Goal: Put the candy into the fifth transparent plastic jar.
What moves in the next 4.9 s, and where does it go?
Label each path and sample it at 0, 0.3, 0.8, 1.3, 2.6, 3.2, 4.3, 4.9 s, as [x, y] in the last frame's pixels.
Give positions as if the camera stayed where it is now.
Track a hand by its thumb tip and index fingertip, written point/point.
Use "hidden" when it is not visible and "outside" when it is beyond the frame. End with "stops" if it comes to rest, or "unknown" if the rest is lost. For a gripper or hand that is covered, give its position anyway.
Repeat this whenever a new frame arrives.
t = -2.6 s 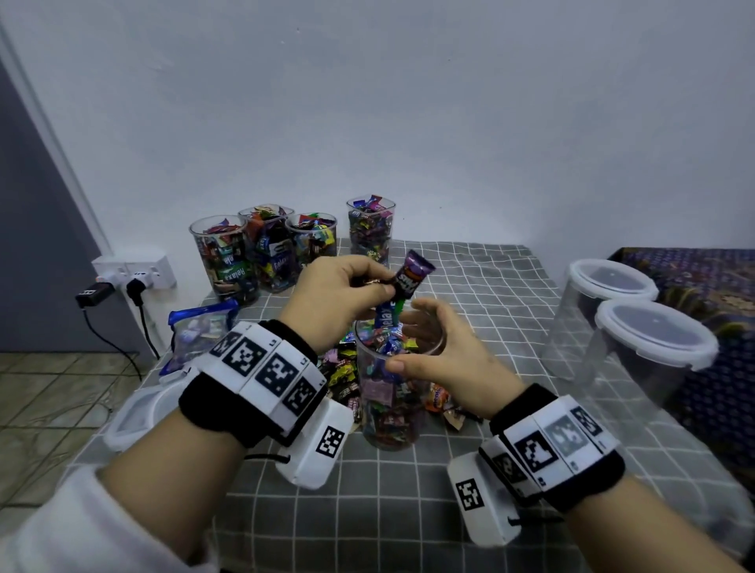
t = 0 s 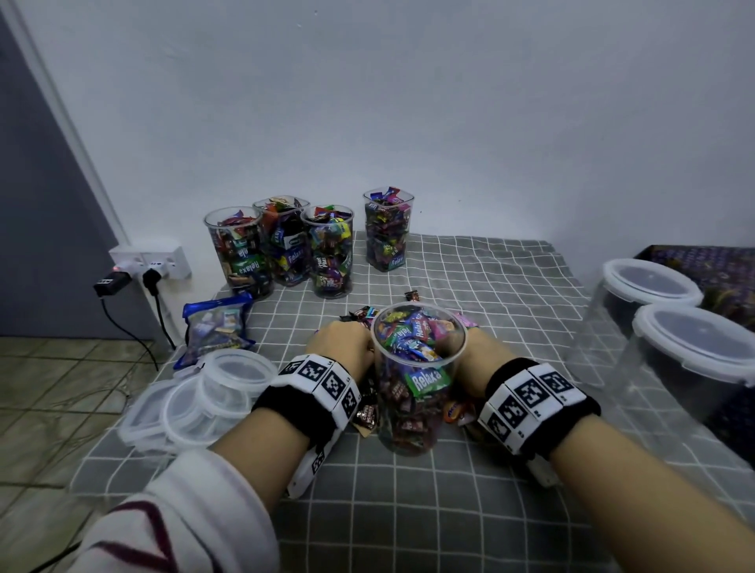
handful of wrapped candies: hidden hidden [468, 286] [421, 299] hidden hidden hidden hidden
handful of wrapped candies: hidden hidden hidden hidden [395, 255] [424, 318] hidden hidden
left hand: [369, 348]/[366, 348] [362, 334]/[362, 338] [367, 325]/[364, 328] [367, 328]/[369, 329] [388, 271]/[397, 267] [419, 314]/[429, 306] [375, 411]/[374, 353] [364, 359]/[362, 361]
right hand: [443, 357]/[443, 351] [459, 343]/[452, 342] [477, 290]/[467, 285] [424, 301]/[412, 288] [408, 387]/[428, 308] [408, 382]/[425, 313] [465, 430]/[444, 344] [440, 380]/[430, 366]

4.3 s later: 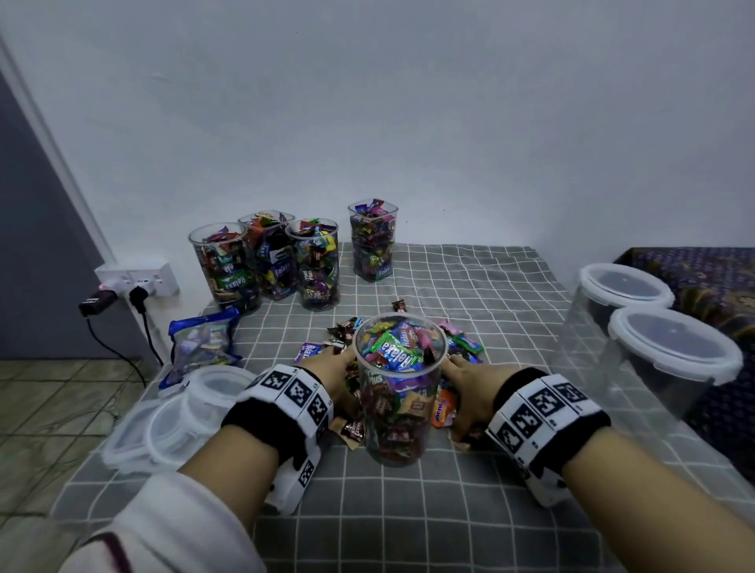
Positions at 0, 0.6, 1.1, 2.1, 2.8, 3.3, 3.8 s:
handful of wrapped candies: hidden hidden hidden hidden hidden [338, 277] [400, 306]
left hand: [362, 423]/[362, 364] [350, 370]/[349, 372] [353, 358]/[356, 350] [353, 348]/[355, 339] [360, 343]/[364, 332] [354, 281]/[353, 271] [418, 316]/[424, 297]
right hand: [452, 438]/[430, 353] [426, 389]/[417, 375] [435, 379]/[420, 375] [406, 287]/[397, 289] [388, 383]/[405, 292] [395, 393]/[405, 313] [389, 393]/[403, 318]

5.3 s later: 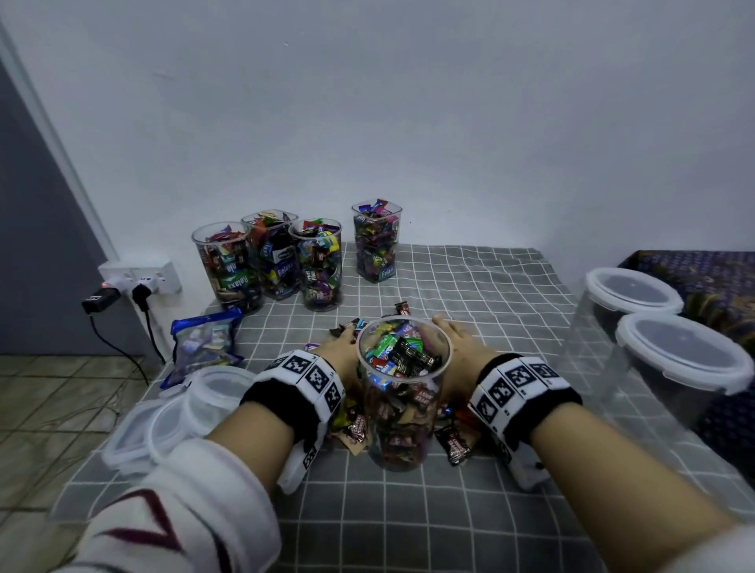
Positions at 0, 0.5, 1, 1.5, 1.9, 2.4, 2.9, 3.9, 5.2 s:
handful of wrapped candies: hidden hidden hidden hidden [450, 320] [418, 303] hidden hidden hidden

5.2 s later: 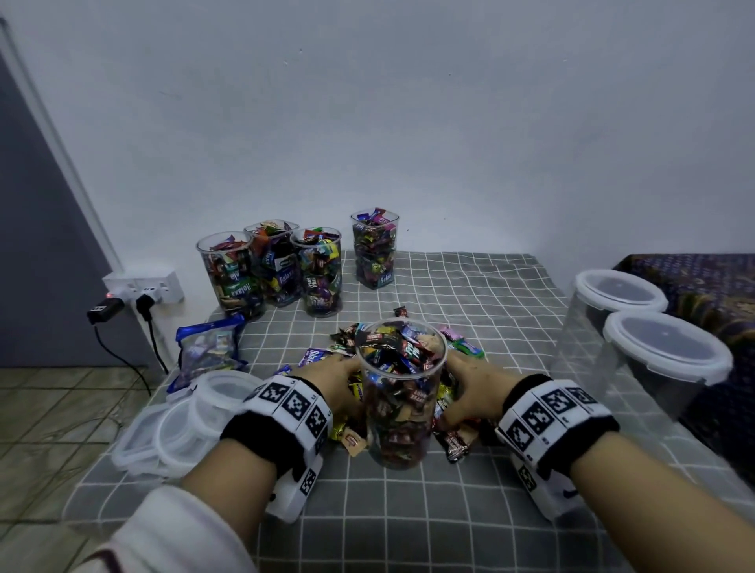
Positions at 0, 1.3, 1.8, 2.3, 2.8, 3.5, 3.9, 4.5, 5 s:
clear plastic jar with candy: [400, 395] [400, 395] [400, 395] [400, 395] [400, 395] [402, 398] [404, 400] [403, 397] [420, 398]
handful of wrapped candies: hidden hidden [445, 298] [400, 328] [402, 343] hidden hidden hidden hidden
handful of wrapped candies: hidden hidden hidden hidden hidden [405, 332] [418, 356] hidden hidden
left hand: [373, 418]/[374, 366] [357, 348]/[355, 354] [359, 344]/[361, 351] [360, 342]/[360, 346] [362, 345]/[369, 338] [411, 316]/[418, 286] [417, 346]/[433, 342] [424, 394]/[376, 301] [427, 401]/[394, 328]
right hand: [435, 428]/[427, 347] [446, 369]/[436, 362] [436, 306]/[431, 302] [393, 333]/[392, 319] [420, 375]/[422, 304] [397, 413]/[403, 337] [396, 413]/[403, 343] [411, 435]/[418, 360] [498, 456]/[515, 396]

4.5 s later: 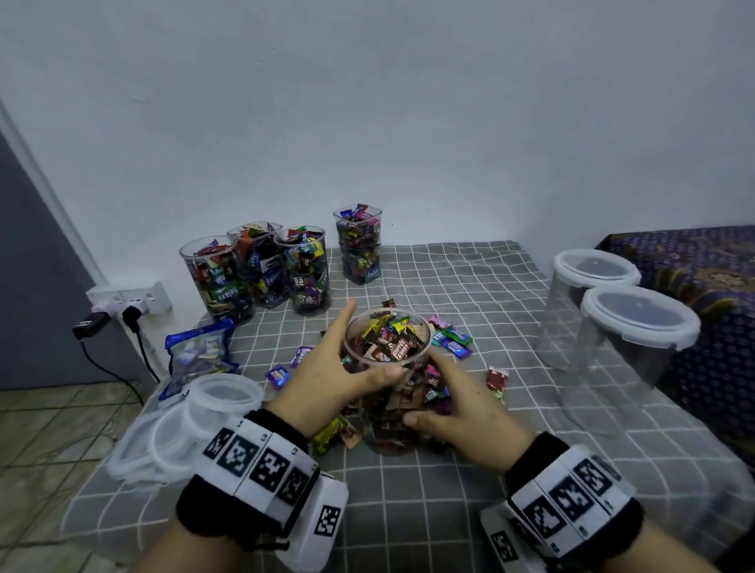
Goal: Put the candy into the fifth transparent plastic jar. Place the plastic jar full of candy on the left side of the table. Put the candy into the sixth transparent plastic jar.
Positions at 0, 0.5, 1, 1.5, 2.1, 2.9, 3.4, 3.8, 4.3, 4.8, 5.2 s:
clear plastic jar with candy: [390, 383] [396, 381] [444, 305] [435, 253] [417, 258] stops
empty clear plastic jar: [569, 315] [569, 315] [569, 315] [569, 315] [569, 315] [565, 312] [527, 293] [454, 307] [398, 379] [389, 390] [388, 384]
round translucent jar lid: [596, 267] [596, 267] [596, 267] [596, 267] [596, 267] [593, 267] [530, 243] [453, 248] [398, 319] [386, 334] [386, 326]
left hand: [409, 377]/[361, 293] [414, 385]/[380, 318] [438, 288]/[419, 250] [445, 231]/[407, 215] [447, 222]/[392, 194] [569, 285]/[565, 253] [518, 254]/[507, 228] [443, 265]/[436, 235] [371, 338]/[385, 306] [374, 397]/[342, 289] [401, 392]/[381, 325]
right hand: [402, 420]/[405, 348] [487, 433]/[503, 377] [479, 418]/[506, 377] [480, 417]/[509, 375] [479, 418]/[508, 375] [478, 418]/[507, 373] [478, 419]/[507, 376] [478, 419]/[507, 379] [487, 425]/[506, 380] [485, 413]/[518, 363] [391, 354]/[399, 284]

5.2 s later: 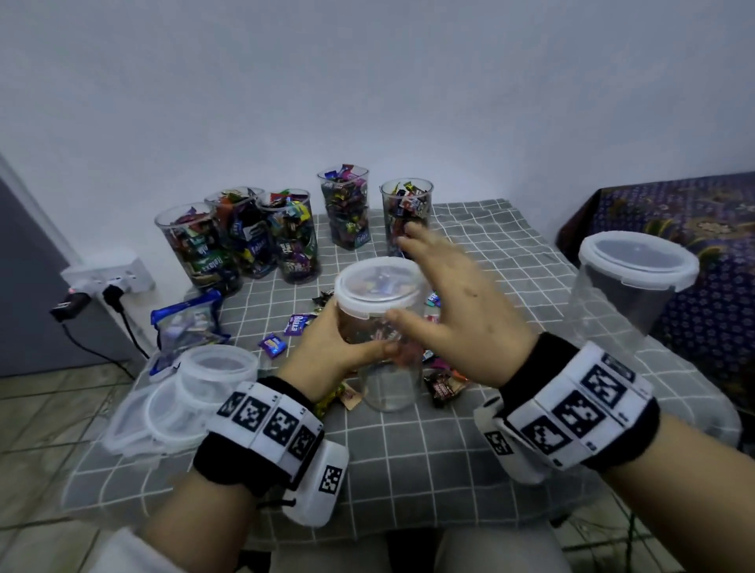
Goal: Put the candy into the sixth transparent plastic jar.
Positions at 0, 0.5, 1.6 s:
left hand: [400, 350]/[376, 286] [403, 354]/[376, 290] [419, 354]/[374, 298]
right hand: [389, 310]/[393, 240] [372, 325]/[361, 292] [400, 255]/[407, 264]

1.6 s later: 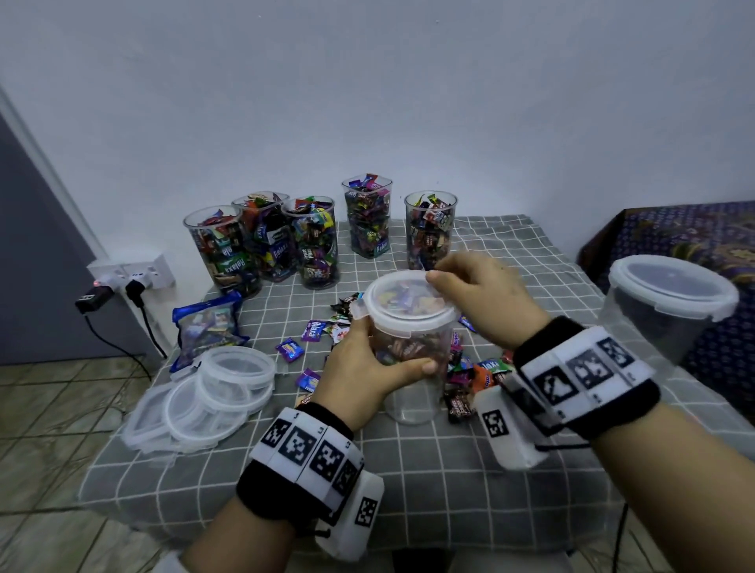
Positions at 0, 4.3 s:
round translucent jar lid: [410, 300] [254, 309]
left hand: [440, 370]/[396, 309] [367, 338]/[364, 327]
right hand: [425, 268]/[430, 278] [417, 352]/[414, 339]

